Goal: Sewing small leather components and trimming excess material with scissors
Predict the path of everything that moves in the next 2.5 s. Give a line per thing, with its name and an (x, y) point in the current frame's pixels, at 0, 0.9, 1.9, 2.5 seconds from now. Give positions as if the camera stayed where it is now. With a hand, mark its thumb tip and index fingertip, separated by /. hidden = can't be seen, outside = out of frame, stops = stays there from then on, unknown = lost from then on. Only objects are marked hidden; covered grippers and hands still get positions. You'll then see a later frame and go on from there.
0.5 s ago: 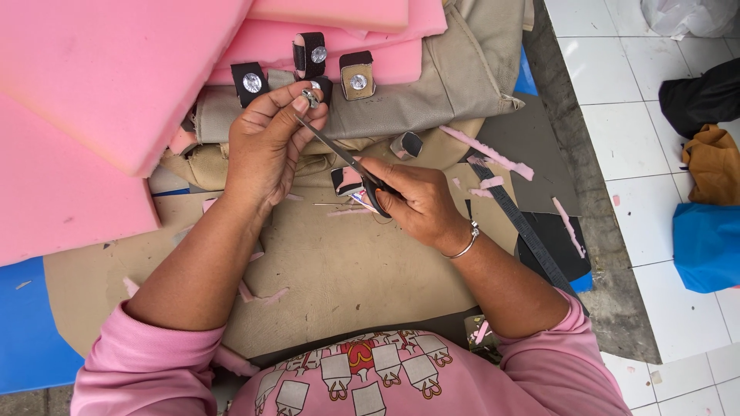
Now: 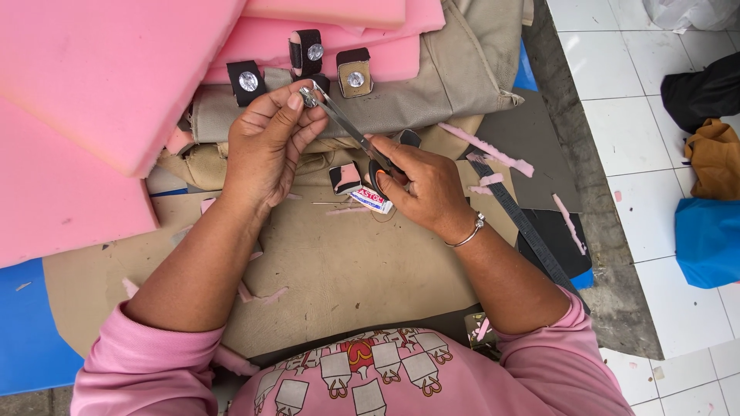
orange and black scissors: (365, 146) (367, 156) (420, 87) (411, 80)
small silver button: (309, 98) (306, 100) (308, 101) (325, 113)
left hand: (299, 97)/(307, 85) (297, 96)/(305, 87) (300, 94)/(309, 87) (318, 112)/(319, 100)
right hand: (379, 172)/(370, 138) (378, 175)/(367, 149) (432, 111)/(434, 95) (363, 147)/(367, 112)

